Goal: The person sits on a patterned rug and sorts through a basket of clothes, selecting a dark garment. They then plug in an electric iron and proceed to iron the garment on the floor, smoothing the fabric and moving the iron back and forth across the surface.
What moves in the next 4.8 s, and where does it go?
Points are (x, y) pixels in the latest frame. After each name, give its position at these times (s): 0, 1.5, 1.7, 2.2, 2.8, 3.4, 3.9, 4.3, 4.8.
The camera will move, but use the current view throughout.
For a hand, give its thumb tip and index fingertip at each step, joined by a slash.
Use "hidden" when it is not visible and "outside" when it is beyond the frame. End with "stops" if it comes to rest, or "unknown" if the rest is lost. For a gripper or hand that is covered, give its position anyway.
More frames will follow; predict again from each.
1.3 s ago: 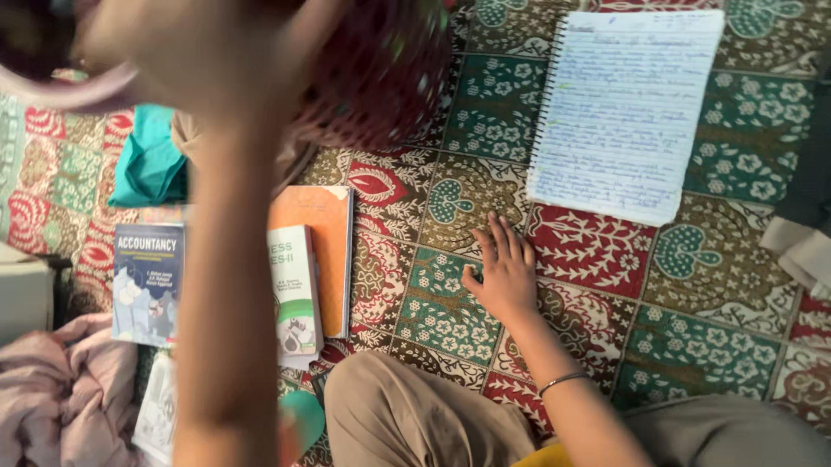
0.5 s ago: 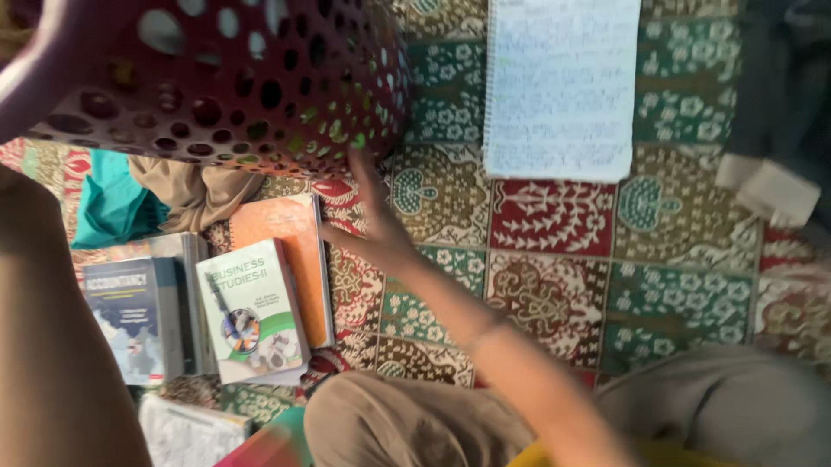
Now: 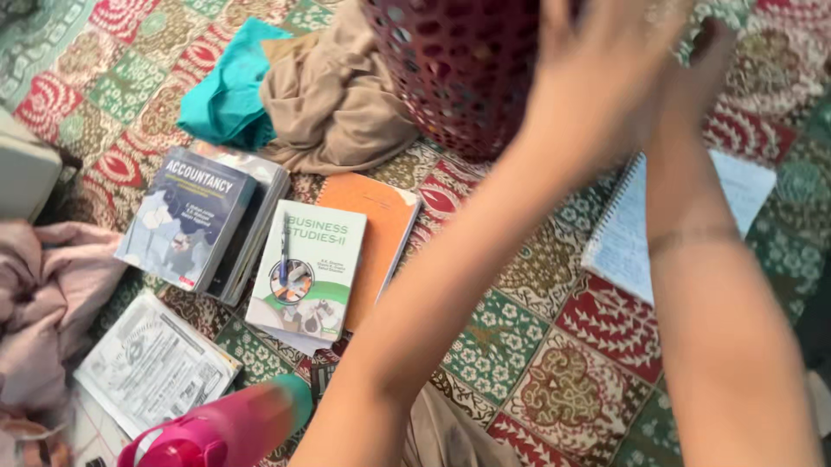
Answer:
right hand: (638, 51)/(681, 22) (556, 432)/(587, 373) outside/(612, 430) (796, 445)/outside outside outside outside outside outside

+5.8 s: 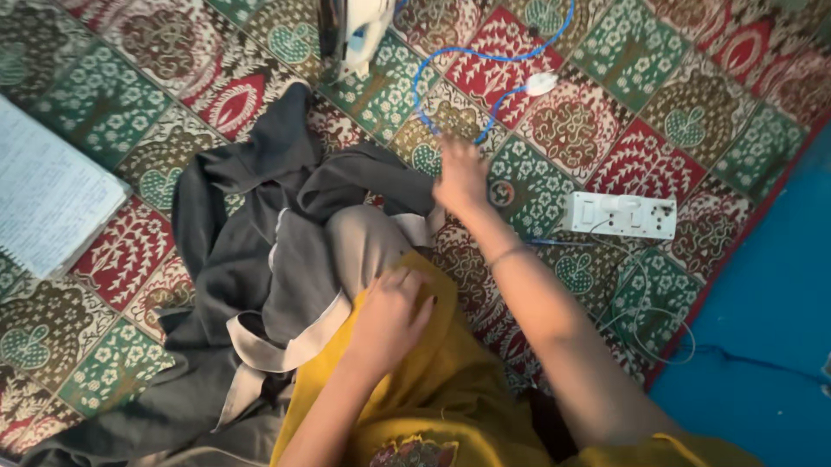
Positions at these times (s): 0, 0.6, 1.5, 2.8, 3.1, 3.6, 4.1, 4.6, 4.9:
white power strip: (623, 215) (606, 200) (482, 215) (498, 256) stops
white charger with cable: (627, 210) (607, 186) (498, 214) (500, 262) (506, 270) (598, 135) (475, 317) (650, 279) (535, 267)
blue ballpoint pen: (558, 243) (558, 243) hidden hidden hidden (700, 153) (700, 207) (701, 282) (578, 262)
left hand: (431, 299)/(424, 278) (451, 265)/(444, 243) (440, 253)/(434, 224) (487, 288)/(495, 250) (484, 279)/(478, 245) (477, 317)/(473, 316) (449, 317)/(436, 320) (440, 300)/(439, 279) (507, 320)/(514, 270)
right hand: (438, 183)/(442, 140) (585, 189)/(619, 180) (481, 238)/(510, 214) (506, 275)/(510, 252) (509, 276)/(507, 256) (632, 131)/(624, 125) (451, 340)/(448, 292) (597, 304)/(615, 276) (509, 281)/(507, 267)

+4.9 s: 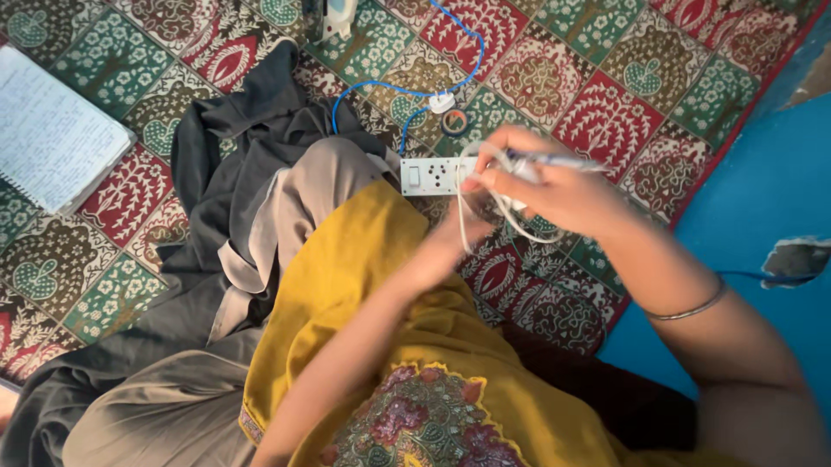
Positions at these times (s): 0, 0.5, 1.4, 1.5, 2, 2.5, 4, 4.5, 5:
dark garment with beige trim: (221, 195) (221, 195) (221, 195) (221, 195) (221, 195) (221, 195) (234, 200) (190, 271) (161, 316)
white power strip: (448, 176) (448, 176) (462, 169) (471, 166) (479, 159) (482, 159) (473, 179) stops
white charger with cable: (517, 179) hidden hidden hidden (598, 247) (598, 247) hidden hidden hidden
white iron plug with blue cord: (441, 102) (441, 102) (450, 86) (441, 92) (478, 126) (477, 160) hidden (448, 185) (448, 185)
blue ballpoint pen: (552, 161) (564, 226) (549, 188) (548, 184) (539, 160) (539, 160) hidden hidden hidden
left hand: (492, 228)/(499, 186) (494, 251)/(477, 248) (442, 182)/(437, 173) (448, 193)/(441, 181) (447, 193)/(443, 176) (445, 193)/(447, 183) (276, 251)/(251, 237) (219, 435)/(223, 429) (220, 297)/(198, 275)
right hand: (486, 177)/(485, 168) (560, 255)/(558, 241) (450, 121)/(466, 85) (445, 123)/(458, 89) (493, 132)/(480, 143) (493, 160)/(479, 186) (326, 184)/(335, 195) (291, 207)/(292, 211) (268, 300)/(270, 287)

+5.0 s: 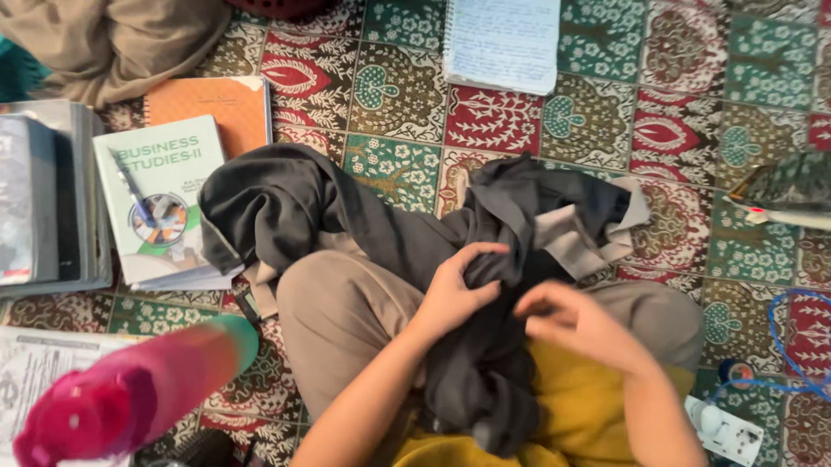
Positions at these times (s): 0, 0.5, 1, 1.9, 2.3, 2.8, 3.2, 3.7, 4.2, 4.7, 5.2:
dark garment with beige trim: (454, 253) (470, 256) (533, 310) (671, 224) (670, 223) (645, 210) (713, 217) (718, 233) (695, 236) (700, 273) (688, 257)
left hand: (498, 288)/(497, 250) (463, 265)/(443, 213) (534, 252)/(518, 207) (512, 255)/(518, 252) (420, 266)/(425, 266) (515, 357)/(527, 320) (536, 304)/(539, 287) (518, 376)/(537, 367) (352, 297)/(358, 280) (404, 369)/(387, 324) (336, 337)/(336, 316)
right hand: (525, 337)/(517, 312) (494, 324)/(480, 310) (647, 327)/(648, 313) (575, 451)/(573, 447) (635, 372)/(654, 321) (651, 364)/(661, 336) outside (640, 365)/(630, 320) (789, 339)/(812, 334) (688, 327)/(689, 313) (667, 275)/(676, 262)

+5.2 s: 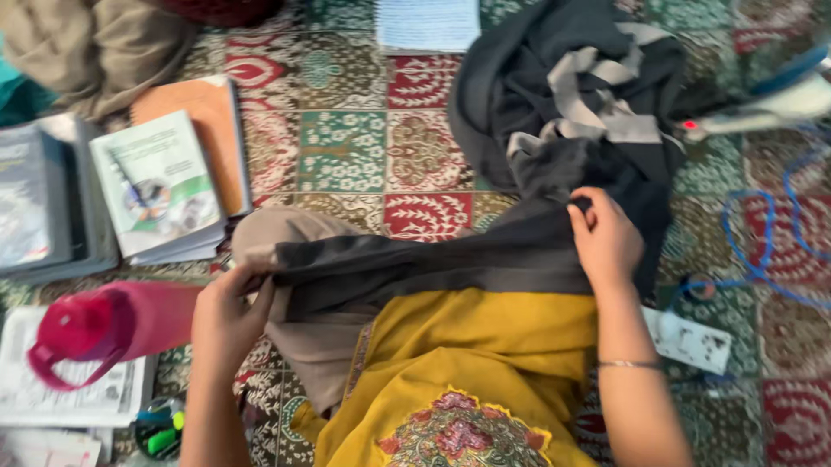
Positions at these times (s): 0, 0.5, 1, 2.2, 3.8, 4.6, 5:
dark garment with beige trim: (565, 182) (540, 168) (539, 179) (548, 183) (547, 83) (545, 129) (550, 118)
left hand: (276, 279)/(276, 263) (231, 262)/(225, 251) (292, 302)/(253, 293) (243, 307)/(240, 311) (244, 143)/(253, 138) (442, 241)/(436, 193) (472, 254)/(468, 188)
right hand: (571, 209)/(576, 196) (557, 215)/(563, 211) (536, 294)/(545, 264) (606, 299)/(609, 298) (671, 59)/(689, 67) (507, 157)/(512, 152) (529, 126)/(531, 120)

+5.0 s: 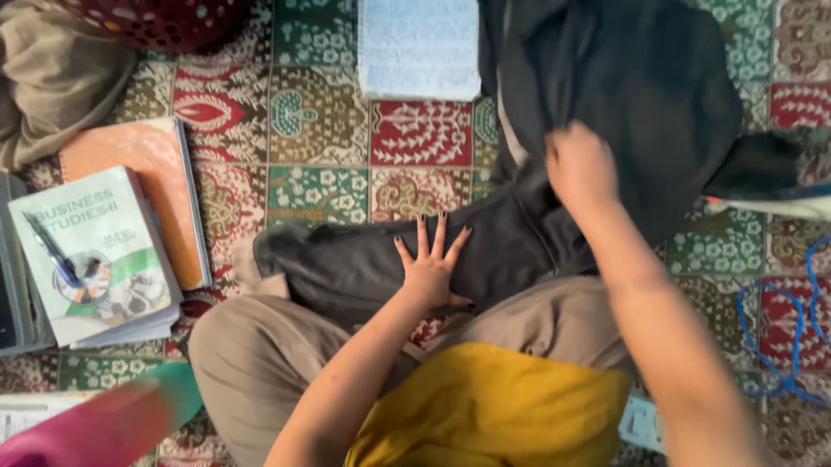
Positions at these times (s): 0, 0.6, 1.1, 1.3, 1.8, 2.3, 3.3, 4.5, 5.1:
dark garment with beige trim: (571, 156) (580, 158) (586, 179) (575, 147) (573, 139) (559, 133) (585, 144) (592, 151) (590, 154)
left hand: (469, 309)/(466, 230) (459, 306)/(457, 234) (470, 308)/(462, 233) (471, 312)/(466, 231) (378, 267)/(374, 225) (262, 207)/(254, 174) (322, 274)/(319, 250) (355, 221)/(314, 169) (312, 277)/(313, 273)
right hand: (545, 165)/(547, 156) (524, 146)/(547, 87) (671, 39)/(704, 37) (674, 13)/(703, 5) (503, 204)/(488, 174) (535, 180)/(543, 155) (603, 237)/(593, 229) (561, 224)/(569, 218) (628, 244)/(629, 236)

